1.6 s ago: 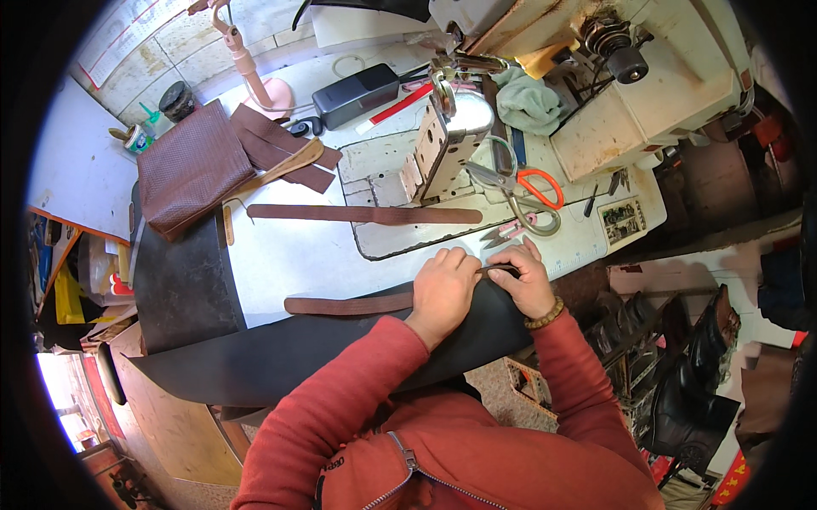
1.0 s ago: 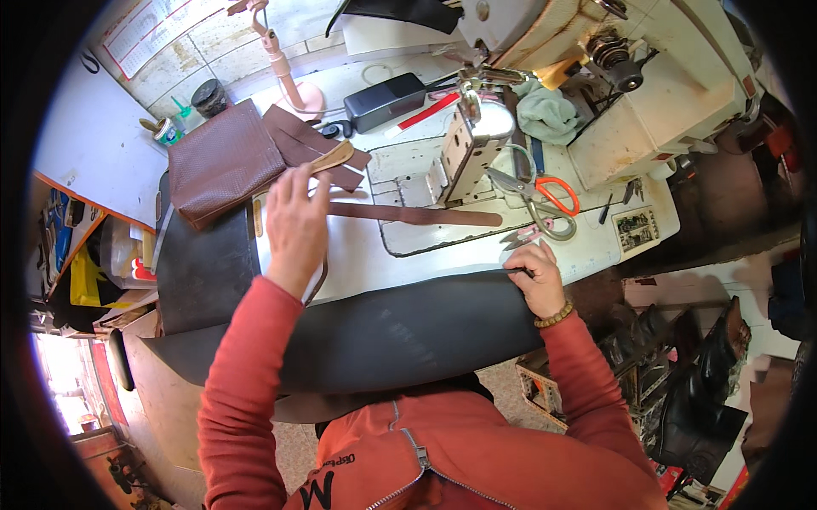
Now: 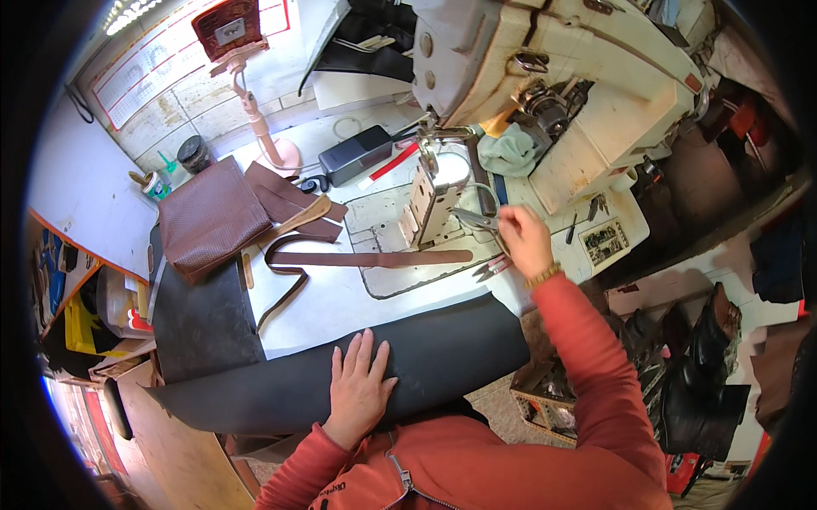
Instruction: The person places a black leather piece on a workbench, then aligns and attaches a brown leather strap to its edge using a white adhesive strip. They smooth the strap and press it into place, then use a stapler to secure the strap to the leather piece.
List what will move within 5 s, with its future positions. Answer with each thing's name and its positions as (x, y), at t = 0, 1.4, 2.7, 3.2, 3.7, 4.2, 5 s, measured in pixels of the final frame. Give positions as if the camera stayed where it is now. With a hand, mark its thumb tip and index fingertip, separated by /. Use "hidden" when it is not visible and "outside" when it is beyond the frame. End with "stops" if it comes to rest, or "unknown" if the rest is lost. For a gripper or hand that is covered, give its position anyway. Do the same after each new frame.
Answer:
black leather sheet: (319, 380) (289, 390) stops
white tape roll: (477, 205) (400, 361) (371, 389) (374, 389) (375, 388) (374, 393) (367, 381)
left hand: (391, 381)/(385, 346) (371, 394)/(350, 356) (362, 393)/(354, 378) (356, 388)/(360, 382) (365, 396)/(358, 386) (368, 397)/(356, 392) (348, 375)/(340, 353)
right hand: (500, 228)/(501, 218) (433, 355)/(433, 331) (383, 388)/(376, 375) (384, 383)/(377, 372) (386, 383)/(377, 373) (387, 377)/(378, 370) (388, 388)/(367, 346)

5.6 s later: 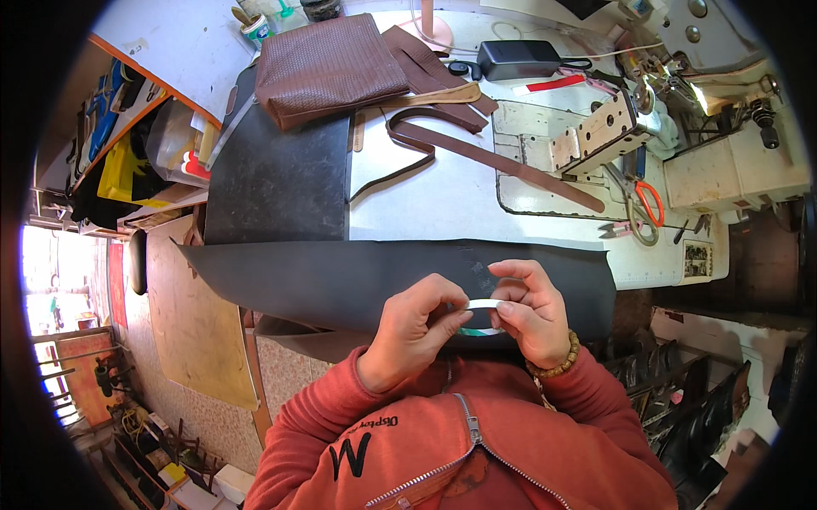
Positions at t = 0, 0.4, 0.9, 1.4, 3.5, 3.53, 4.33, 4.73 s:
white tape roll: (483, 316) (483, 320) (474, 284) (493, 289) (477, 340) (479, 335) (463, 298) (454, 296)
left hand: (465, 314)/(461, 307) (469, 322)/(456, 316) (461, 300)/(448, 292) (464, 301)/(458, 290) (468, 320)/(459, 315) (466, 317)/(457, 314) (404, 274)/(406, 261) (401, 254)/(399, 250)
right hand: (500, 303)/(489, 264) (503, 301)/(492, 265) (464, 330)/(471, 304) (480, 315)/(483, 308) (472, 314)/(483, 318) (472, 314)/(484, 316) (426, 254)/(436, 261) (418, 251)/(428, 259)

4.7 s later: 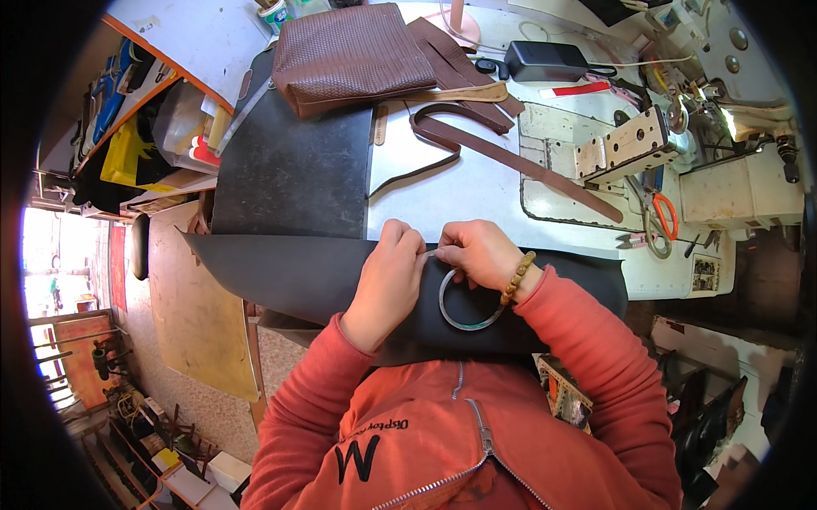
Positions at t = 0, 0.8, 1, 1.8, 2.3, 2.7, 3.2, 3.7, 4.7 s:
white tape roll: (471, 300) (475, 293) (487, 294) (509, 288) (546, 285) (565, 287) (582, 294) (585, 292) (602, 296)
white tape backing strip: (430, 254) (435, 246) (441, 247) (451, 246) (476, 248) (486, 249) (491, 250) (492, 249) (500, 250)
left hand: (420, 254)/(418, 250) (422, 242)/(418, 243) (423, 240)/(417, 241) (447, 281)/(451, 259) (451, 286)/(468, 257) (453, 286)/(478, 256) (487, 286)/(498, 258) (471, 291)/(493, 261) (472, 291)/(501, 261)
right hand: (436, 252)/(446, 260) (444, 247)/(457, 245) (457, 249)/(471, 250) (476, 246)/(498, 249) (514, 249)/(536, 255) (537, 250)/(556, 258) (556, 260)/(569, 266) (559, 256)/(573, 263) (573, 259)/(588, 265)

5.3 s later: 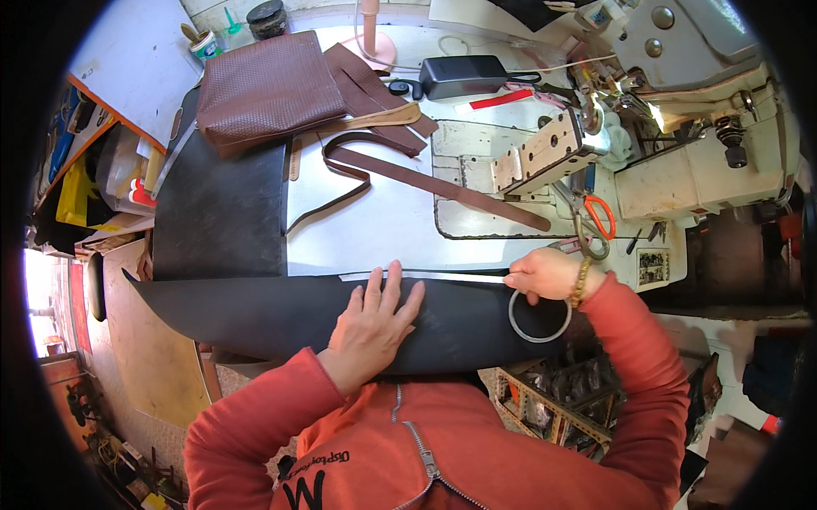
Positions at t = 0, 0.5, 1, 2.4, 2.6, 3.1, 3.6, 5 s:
brown leather strap: (325, 157) (325, 157) (325, 157) (325, 157) (325, 157) (325, 157) (325, 157) (418, 220)
white tape roll: (540, 312) (536, 304) (534, 306) (547, 299) (548, 298) (578, 296) (577, 298) (576, 222)
white tape backing strip: (424, 275) (422, 275) (420, 277) (429, 277) (429, 278) (443, 278) (441, 278) (448, 279)
left hand: (406, 323)/(419, 286) (401, 329)/(415, 288) (406, 312)/(422, 278) (488, 319)/(504, 285) (502, 308)/(513, 276) (511, 300)/(525, 271) (517, 291)/(536, 264) (418, 300)/(440, 285)
right hand: (504, 278)/(524, 292) (506, 271)/(521, 280) (505, 270)/(519, 276) (520, 269)/(536, 271) (521, 268)/(539, 272) (551, 269)/(568, 280) (550, 269)/(563, 276) (480, 274)/(445, 271)

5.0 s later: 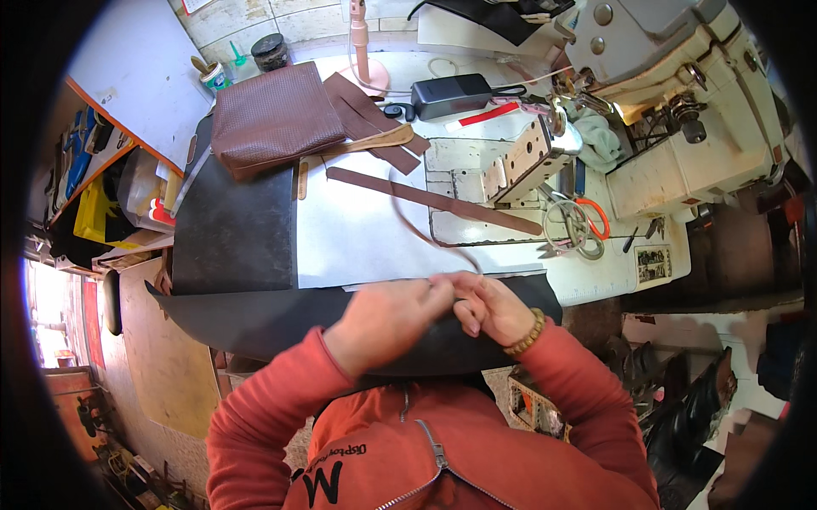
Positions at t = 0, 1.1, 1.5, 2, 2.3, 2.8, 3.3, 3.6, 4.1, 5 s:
black leather sheet: (306, 316) (306, 316) (363, 317) stops
white tape backing strip: (415, 280) (415, 280) (415, 280) (449, 283) (450, 282) (447, 285) (443, 286) (443, 288) (429, 290) (426, 294)
left hand: (415, 302)/(435, 287) (380, 301)/(389, 268) (526, 283)/(530, 269) (535, 269)/(534, 267) (541, 274)/(538, 272) (538, 277)/(540, 273) (540, 274)/(537, 273) (545, 275)/(539, 271) (548, 281)/(546, 278) (548, 284)/(549, 282)
right hand: (472, 276)/(441, 276) (552, 260)/(563, 243) (545, 286)/(551, 270) (544, 278)/(540, 275) (545, 279)/(542, 278) (546, 281)/(544, 282) (546, 281)/(544, 283) (550, 282)/(548, 284) (553, 284)/(548, 285) (558, 288)/(553, 290)

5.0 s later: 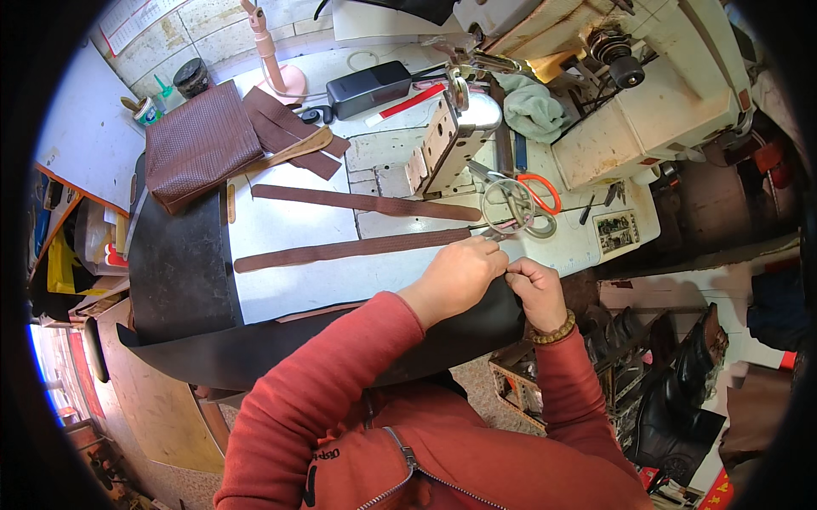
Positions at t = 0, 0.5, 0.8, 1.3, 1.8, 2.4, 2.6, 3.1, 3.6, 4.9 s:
white tape backing strip: (352, 305) (344, 306) (339, 307) (352, 308) (356, 309) (379, 302) (381, 300) (382, 299) (447, 270) (125, 326)
left hand: (494, 272)/(495, 270) (497, 269)/(494, 267) (497, 269)/(490, 267) (498, 269)/(491, 266) (499, 271)/(492, 268) (500, 273)/(496, 267) (500, 276)/(497, 270) (497, 275)/(492, 270) (454, 261)/(450, 259) (290, 330)/(282, 299)
right hand: (507, 275)/(503, 276) (507, 274)/(505, 277) (506, 272)/(504, 276) (508, 273)/(506, 277) (511, 275)/(508, 280) (509, 272)/(505, 275) (509, 271)/(506, 275) (507, 275)/(508, 277) (506, 265)/(502, 267) (519, 259)/(525, 259)

